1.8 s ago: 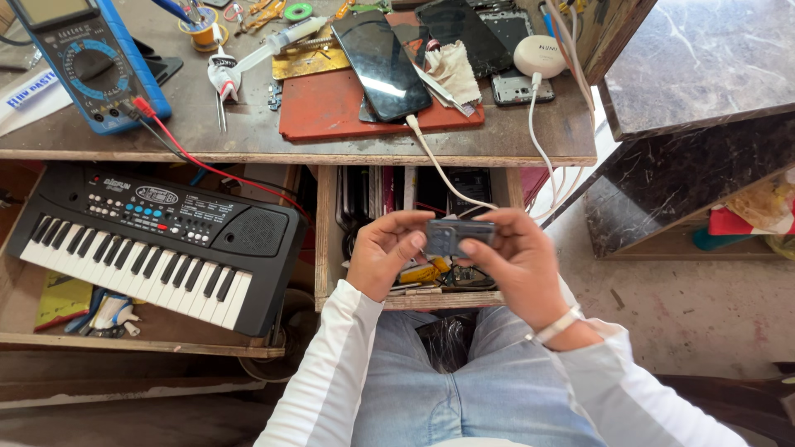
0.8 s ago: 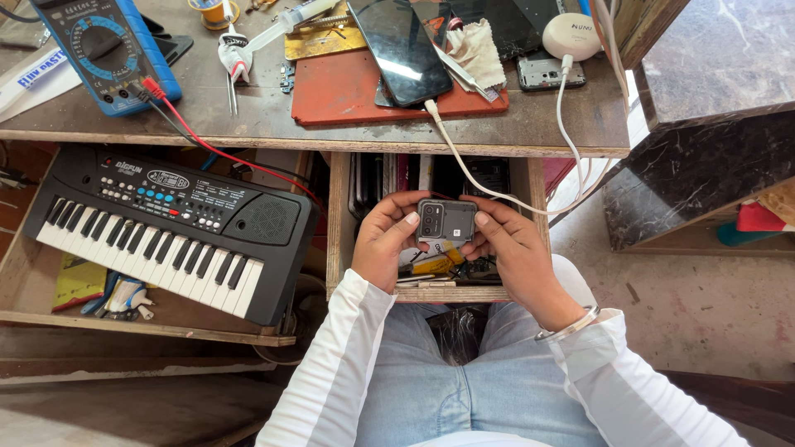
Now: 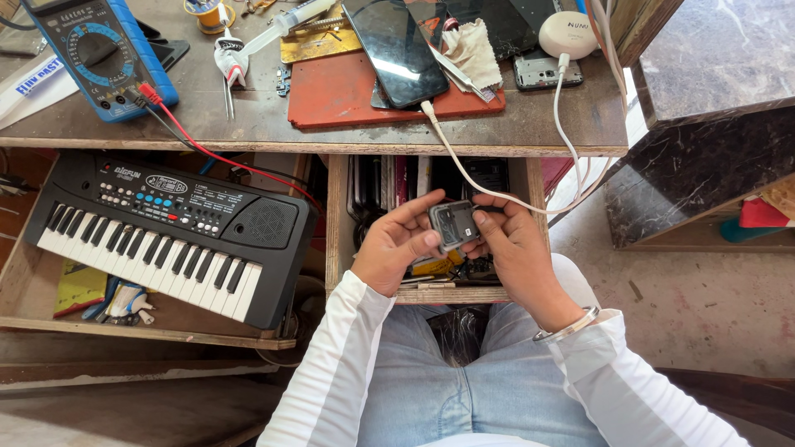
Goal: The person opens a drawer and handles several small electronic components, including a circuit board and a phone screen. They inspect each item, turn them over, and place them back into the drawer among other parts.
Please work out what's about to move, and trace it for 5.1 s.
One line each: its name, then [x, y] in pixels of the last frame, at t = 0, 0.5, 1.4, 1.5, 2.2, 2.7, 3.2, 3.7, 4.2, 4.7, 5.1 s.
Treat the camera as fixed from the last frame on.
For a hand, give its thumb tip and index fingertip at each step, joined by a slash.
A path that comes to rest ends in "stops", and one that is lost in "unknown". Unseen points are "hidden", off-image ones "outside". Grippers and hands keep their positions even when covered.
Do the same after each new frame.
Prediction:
left hand: [436, 236]/[441, 194] [442, 238]/[455, 203] [430, 214]/[430, 212] [432, 217]/[426, 211] [435, 217]/[428, 212] [446, 223]/[438, 218] [462, 266]/[450, 220] [475, 261]/[431, 188] [467, 260]/[436, 191] [460, 257]/[430, 193] [453, 260]/[431, 197]
right hand: [481, 215]/[475, 203] [463, 228]/[456, 221] [458, 246]/[447, 235] [458, 247]/[447, 236] [459, 248]/[449, 237] [458, 249]/[459, 250] [466, 253]/[451, 218] [482, 234]/[475, 220] [480, 235]/[475, 223] [481, 237]/[474, 229] [478, 235]/[470, 230]

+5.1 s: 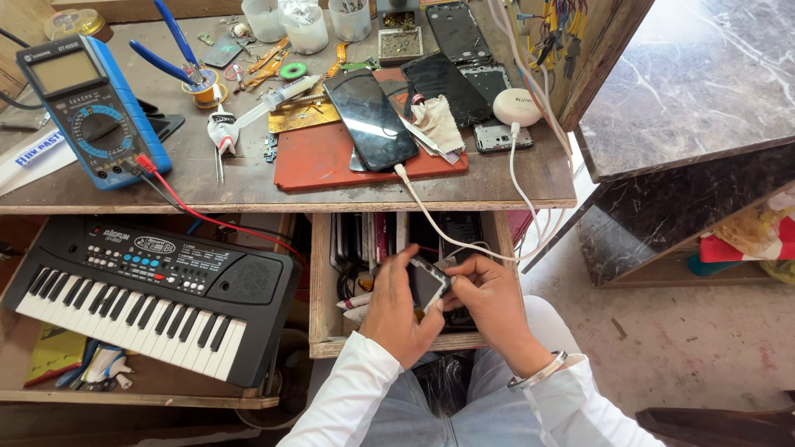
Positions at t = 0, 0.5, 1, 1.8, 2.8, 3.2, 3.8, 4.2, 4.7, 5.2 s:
small phone circuit board: [426, 283] [416, 280] [396, 264] [379, 262] stops
left hand: [434, 307]/[409, 247] [427, 297]/[400, 241] [377, 267]/[402, 239] [353, 257]/[397, 236] [349, 259]/[393, 235] [354, 262]/[395, 238] stops
right hand: [456, 281]/[449, 276] [451, 274]/[441, 265] [455, 267]/[443, 262] stops

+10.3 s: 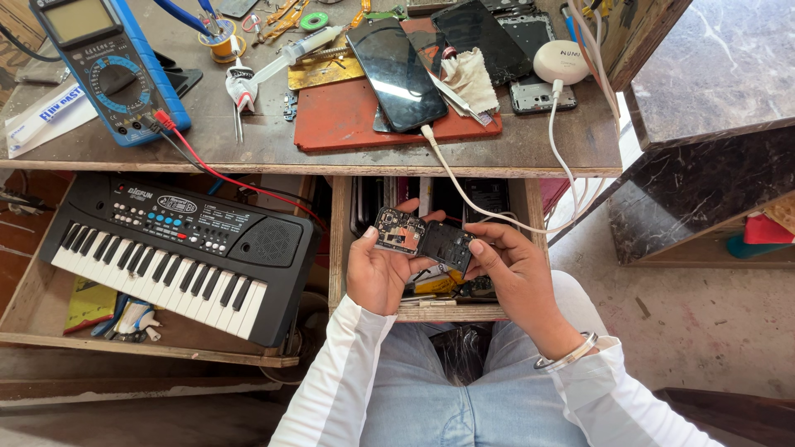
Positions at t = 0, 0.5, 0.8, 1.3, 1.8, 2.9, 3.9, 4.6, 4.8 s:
small phone circuit board: [399, 231] [399, 232] [399, 231] [399, 232] [402, 232] [436, 253] stops
left hand: [371, 224]/[415, 202] [368, 222]/[417, 202] [368, 222]/[417, 202] [367, 222]/[416, 202] [373, 225]/[418, 205] [449, 265]/[447, 222] [448, 265]/[433, 224] [422, 249]/[424, 234] [422, 250]/[423, 237]
right hand: [476, 245]/[467, 229] [476, 245]/[466, 230] [476, 246]/[467, 230] [476, 245]/[466, 230] [473, 247]/[464, 234] [467, 254]/[456, 238] stops

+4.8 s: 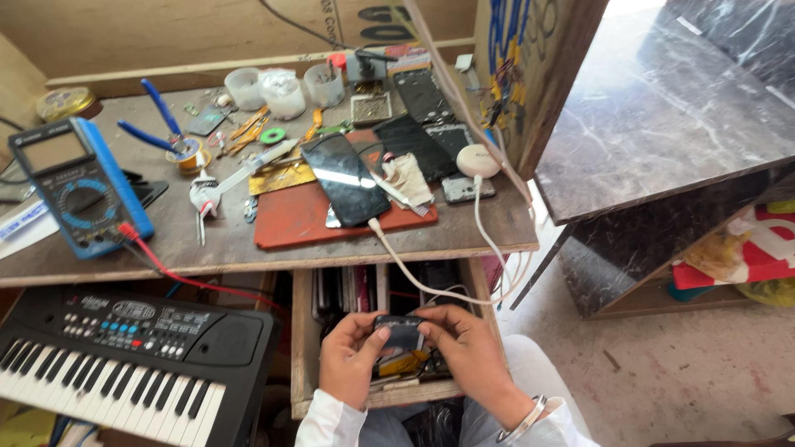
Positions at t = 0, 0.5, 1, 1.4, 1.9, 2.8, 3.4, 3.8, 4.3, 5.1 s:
small phone circuit board: [397, 333] [400, 327] [402, 337] [393, 326] [400, 316] [400, 320] [391, 337] hidden hidden hidden
folded white paper packet: [400, 347] [400, 347] [400, 347] [400, 347] [400, 347] [400, 347] [400, 347] [400, 347] [400, 347] [379, 373]
left hand: [385, 329]/[386, 316] [386, 324]/[386, 310] [399, 333]/[399, 322] [388, 324]/[385, 308] [399, 329]/[391, 326] [391, 330]/[388, 313] [385, 325]/[389, 305] [429, 356]/[422, 326] [382, 320]/[377, 307] [378, 358]/[366, 333]
right hand: [424, 327]/[417, 316] [423, 330]/[418, 314] [424, 333]/[423, 325] [417, 331]/[413, 314] [426, 323]/[422, 314] [414, 334]/[411, 322] [475, 294]/[451, 305] [472, 297]/[448, 307] [485, 294]/[450, 308] [436, 334]/[419, 321]

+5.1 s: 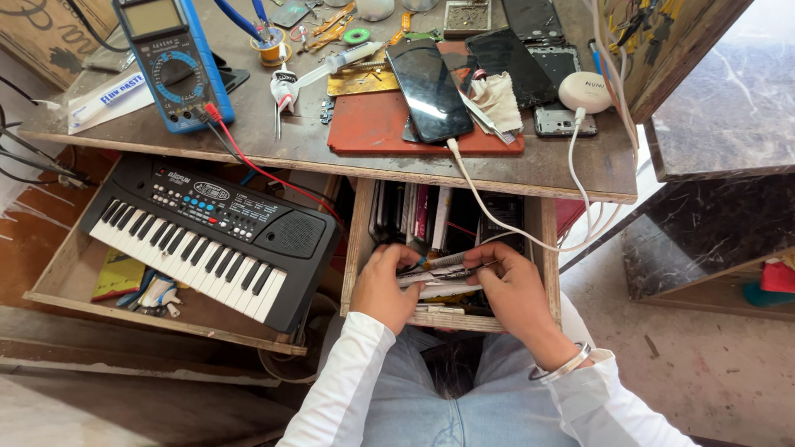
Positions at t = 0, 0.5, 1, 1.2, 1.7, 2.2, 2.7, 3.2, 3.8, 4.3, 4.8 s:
folded white paper packet: [442, 287] [447, 281] [447, 272] [448, 277] [441, 277] [433, 285] [413, 300] [420, 296] [433, 287] [419, 285] [443, 288]
left hand: [424, 285]/[416, 259] [413, 279]/[426, 271] [415, 277]/[420, 269] [415, 284]/[413, 278] [395, 279]/[391, 277] [394, 281]/[392, 277] [382, 293]/[396, 253] [383, 290]/[401, 254] [383, 279]/[389, 246] [386, 275]/[392, 261] [400, 301]/[397, 296]
right hand: [485, 275]/[470, 259] [476, 278]/[473, 260] [482, 272]/[477, 254] [486, 265]/[483, 258] [485, 272]/[486, 264] [449, 307]/[456, 293] [438, 348]/[423, 330] [442, 334]/[442, 319] [473, 283]/[461, 262] [445, 288]/[446, 281] [480, 350]/[482, 346]

